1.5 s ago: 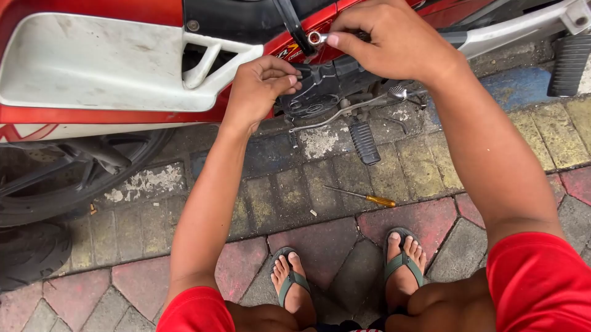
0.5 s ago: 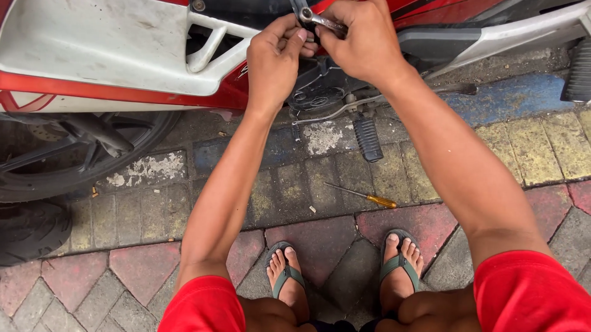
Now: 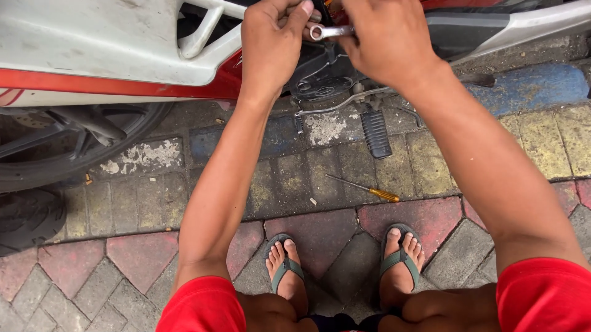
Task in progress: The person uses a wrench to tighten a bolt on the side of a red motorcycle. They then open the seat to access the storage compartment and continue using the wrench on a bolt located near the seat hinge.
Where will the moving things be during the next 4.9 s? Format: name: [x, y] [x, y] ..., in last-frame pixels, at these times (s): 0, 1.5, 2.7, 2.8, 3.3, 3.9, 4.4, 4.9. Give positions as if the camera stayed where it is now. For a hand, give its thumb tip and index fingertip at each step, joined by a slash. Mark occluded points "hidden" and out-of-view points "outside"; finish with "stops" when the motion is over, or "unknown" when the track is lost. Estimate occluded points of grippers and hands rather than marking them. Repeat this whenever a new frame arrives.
silver ring wrench: [338, 31] [364, 65] [363, 42] [358, 57] [336, 70] [332, 69] [330, 60] [331, 60]
small metal bolt: hidden [326, 44] [323, 31] [327, 31] [326, 35] [329, 36] [332, 31] hidden
left hand: [306, 8]/[313, 0] [322, 59]/[314, 49] [326, 43]/[317, 38] [325, 43]/[319, 37] [319, 45]/[318, 33] [316, 48]/[319, 33] [310, 46]/[316, 33] [309, 45]/[313, 30]
right hand: [348, 32]/outside [369, 72]/[370, 66] [364, 49]/[363, 33] [363, 50]/[361, 31] [345, 46]/[336, 28] [340, 38]/[337, 29] [331, 28]/[347, 42] [338, 31]/[348, 37]

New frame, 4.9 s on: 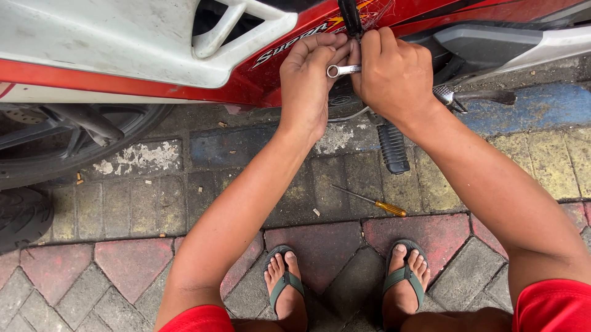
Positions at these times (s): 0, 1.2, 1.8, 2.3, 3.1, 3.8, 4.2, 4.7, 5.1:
silver ring wrench: [351, 69] [360, 61] [361, 63] [362, 71] stops
left hand: [330, 52]/[335, 38] [326, 54]/[332, 43] [329, 55]/[333, 43] [330, 58]/[334, 46] [339, 64]/[345, 56] stops
right hand: [361, 40]/[372, 47] [361, 44]/[370, 59] [355, 57]/[372, 47] [359, 53]/[376, 39] [359, 45]/[373, 45] [358, 42]/[371, 56] [353, 48]/[371, 43] [352, 50]/[371, 55] [354, 48]/[374, 30]

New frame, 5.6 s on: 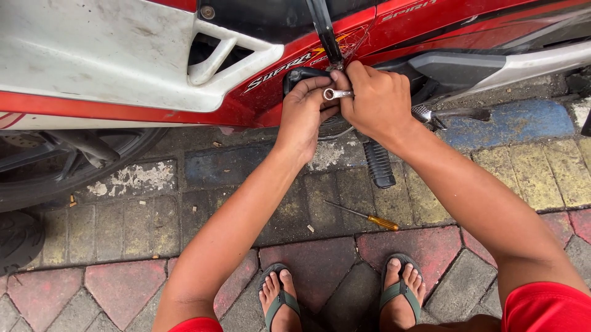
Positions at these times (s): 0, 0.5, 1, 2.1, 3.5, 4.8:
silver ring wrench: [344, 94] [343, 92] [336, 75] [336, 86] [344, 86] [370, 75]
left hand: [326, 90]/[332, 83] [325, 89]/[330, 81] [331, 92]/[333, 78] [332, 95]/[334, 77] [335, 98]/[342, 78] [328, 96]/[341, 76]
right hand: [341, 72]/[356, 85] [347, 71]/[358, 66] [344, 66]/[355, 67] [340, 74]/[357, 73] [344, 81]/[356, 64] [392, 80]/[376, 64]

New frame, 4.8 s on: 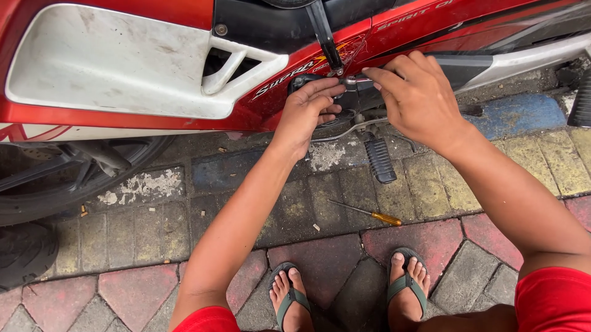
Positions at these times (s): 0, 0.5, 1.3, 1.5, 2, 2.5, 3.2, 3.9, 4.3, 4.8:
silver ring wrench: [364, 80] [365, 71] [352, 82] [348, 90] [367, 65] [353, 76] [356, 75] [353, 66] [354, 67] [354, 82]
left hand: [328, 99]/[337, 81] [330, 101]/[335, 80] [331, 96]/[338, 81] [334, 98]/[336, 79] [334, 98]/[341, 79] [333, 96]/[340, 79] [327, 93]/[333, 79] [323, 90]/[330, 73] [324, 90]/[327, 73] [323, 92]/[333, 78]
right hand: [383, 83]/[368, 70] [372, 75]/[354, 66] [358, 88]/[356, 81] [355, 93]/[351, 88] [370, 65]/[356, 55] [366, 76]/[370, 74] [374, 71]/[368, 64] [372, 65]/[371, 55] [373, 62]/[375, 55] [371, 79]/[365, 77]

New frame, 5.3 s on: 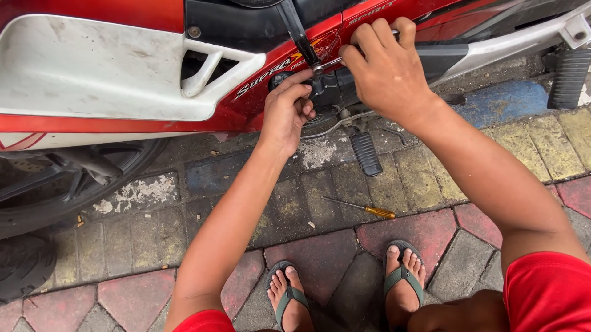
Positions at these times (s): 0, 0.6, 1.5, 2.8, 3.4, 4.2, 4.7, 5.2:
silver ring wrench: [334, 62] [328, 77] [328, 58] [333, 61] [327, 79] [334, 61] [329, 74] [337, 72]
right hand: [350, 53]/[350, 50] [340, 86]/[337, 83] [344, 53]/[346, 45] [350, 53]/[352, 48] [340, 84]/[338, 84] [352, 54]/[356, 50] [342, 77]/[345, 82] [351, 74]/[355, 71]

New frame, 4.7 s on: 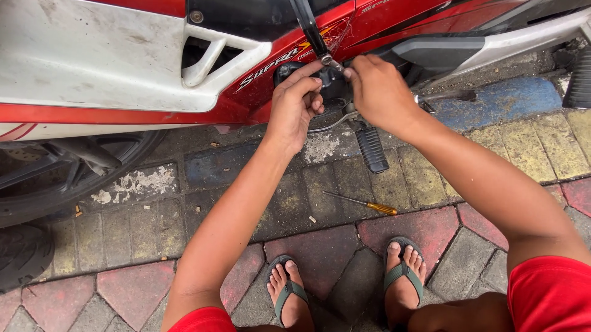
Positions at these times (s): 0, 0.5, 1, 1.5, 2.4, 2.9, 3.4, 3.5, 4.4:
silver ring wrench: [339, 68] [349, 66] [343, 53] [335, 69] [343, 55] [336, 73] [340, 58] [337, 57] [346, 65]
right hand: [353, 72]/[355, 77] [363, 68]/[367, 65] [363, 44]/[369, 42] [347, 75]/[349, 80] [360, 43]/[368, 47] [346, 77]/[341, 79] [348, 49]/[359, 48] [350, 49]/[356, 48] [358, 61]/[361, 59]

